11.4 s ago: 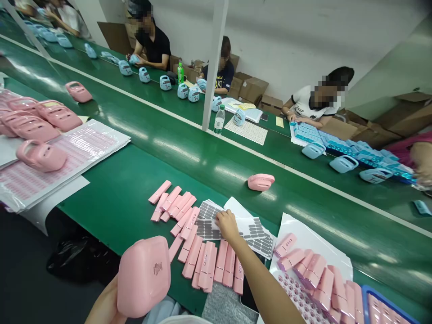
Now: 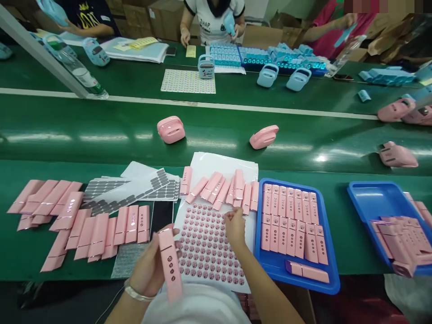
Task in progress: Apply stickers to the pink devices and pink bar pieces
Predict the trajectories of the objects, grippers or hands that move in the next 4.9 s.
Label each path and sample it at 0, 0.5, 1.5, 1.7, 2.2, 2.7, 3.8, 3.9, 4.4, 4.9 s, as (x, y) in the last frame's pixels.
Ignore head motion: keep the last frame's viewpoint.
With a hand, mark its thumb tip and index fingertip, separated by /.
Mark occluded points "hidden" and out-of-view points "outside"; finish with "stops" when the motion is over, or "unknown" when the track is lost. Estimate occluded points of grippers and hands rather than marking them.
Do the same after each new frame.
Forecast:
pink bar piece: (170, 263) (200, 293) (205, 290) (218, 257) (285, 265) stops
pink bar piece: hidden hidden hidden hidden hidden (184, 218) (198, 295) stops
left hand: (163, 230)/(172, 224) (199, 242)/(212, 237) (201, 240)/(211, 235) (211, 233)/(217, 229) (210, 196)/(205, 191) (171, 217)/(169, 214) (194, 235)/(214, 265) (195, 235)/(215, 264) (197, 236)/(220, 262) (199, 235)/(220, 264)
right hand: (228, 215)/(232, 210) (219, 256)/(243, 250) (218, 255)/(231, 246) (211, 268)/(218, 238) (285, 267)/(270, 255) (239, 224)/(239, 217) (212, 255)/(238, 246) (210, 257)/(238, 247) (212, 258)/(236, 248) (212, 259)/(238, 253)

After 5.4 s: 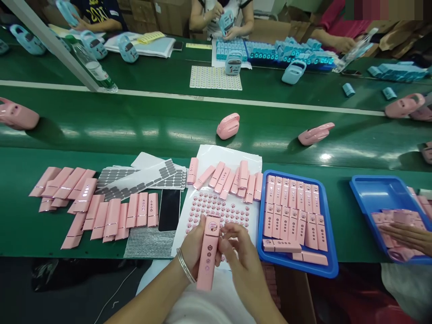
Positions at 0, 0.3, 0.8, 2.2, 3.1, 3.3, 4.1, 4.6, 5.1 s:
pink bar piece: (209, 253) (230, 239) (313, 249) (324, 194) (325, 199) stops
pink bar piece: hidden hidden hidden (195, 216) (181, 230) (183, 225) (202, 260) (203, 261) (205, 263)
left hand: (204, 212)/(220, 237) (235, 218)/(240, 234) (229, 187)/(222, 177) (195, 216)/(195, 207) (173, 226)/(180, 221) (181, 233)/(185, 223) (199, 222)/(213, 224) (202, 222)/(214, 226) (203, 223)/(218, 227)
right hand: (224, 238)/(223, 229) (226, 242)/(232, 226) (326, 257)/(313, 245) (324, 189)/(332, 186) (235, 205)/(239, 200) (235, 205)/(242, 201) (216, 226)/(237, 218) (215, 229)/(236, 221) (218, 233)/(236, 227)

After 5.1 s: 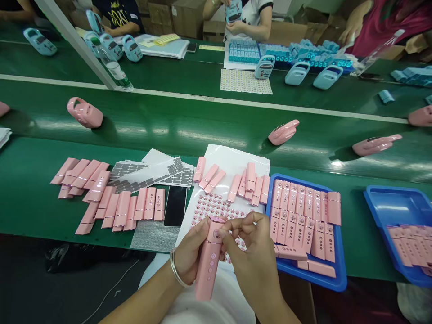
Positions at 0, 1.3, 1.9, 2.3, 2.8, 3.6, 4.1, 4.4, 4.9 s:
pink bar piece: (211, 258) (215, 261) (253, 224) (326, 200) (326, 204) stops
pink bar piece: (234, 187) (234, 187) (234, 187) (234, 187) (230, 188) (198, 247) (205, 252) stops
small round sticker: hidden hidden hidden hidden hidden (235, 212) (213, 226) stops
left hand: (209, 220)/(223, 225) (213, 222)/(229, 227) (235, 212)/(237, 206) (228, 195)/(227, 192) (224, 200)/(224, 193) (202, 208)/(213, 204) (206, 212)/(218, 210) stops
right hand: (224, 230)/(242, 227) (227, 233)/(248, 234) (249, 227)/(256, 212) (323, 196)/(330, 195) (238, 213)/(240, 205) (238, 208)/(251, 205) (220, 221)/(235, 214) (222, 224)/(235, 216) (222, 224)/(236, 218)

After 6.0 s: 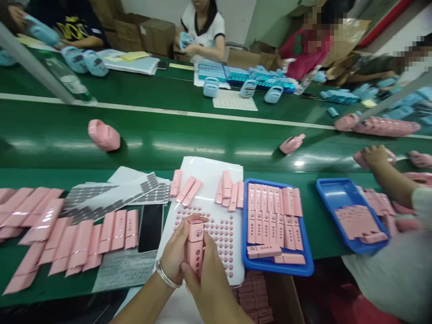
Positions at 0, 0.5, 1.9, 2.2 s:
pink bar piece: (196, 247) (278, 195) (274, 200) (274, 200)
pink bar piece: (227, 184) (227, 184) (170, 260) (181, 263)
small round sticker: hidden hidden (199, 224) (187, 235)
left hand: (192, 220)/(200, 216) (227, 200)/(229, 190) (164, 222)/(186, 230) (177, 223)/(194, 241)
right hand: (187, 268)/(198, 232) (278, 194)/(282, 191) (201, 221)/(215, 214) (192, 229)/(207, 220)

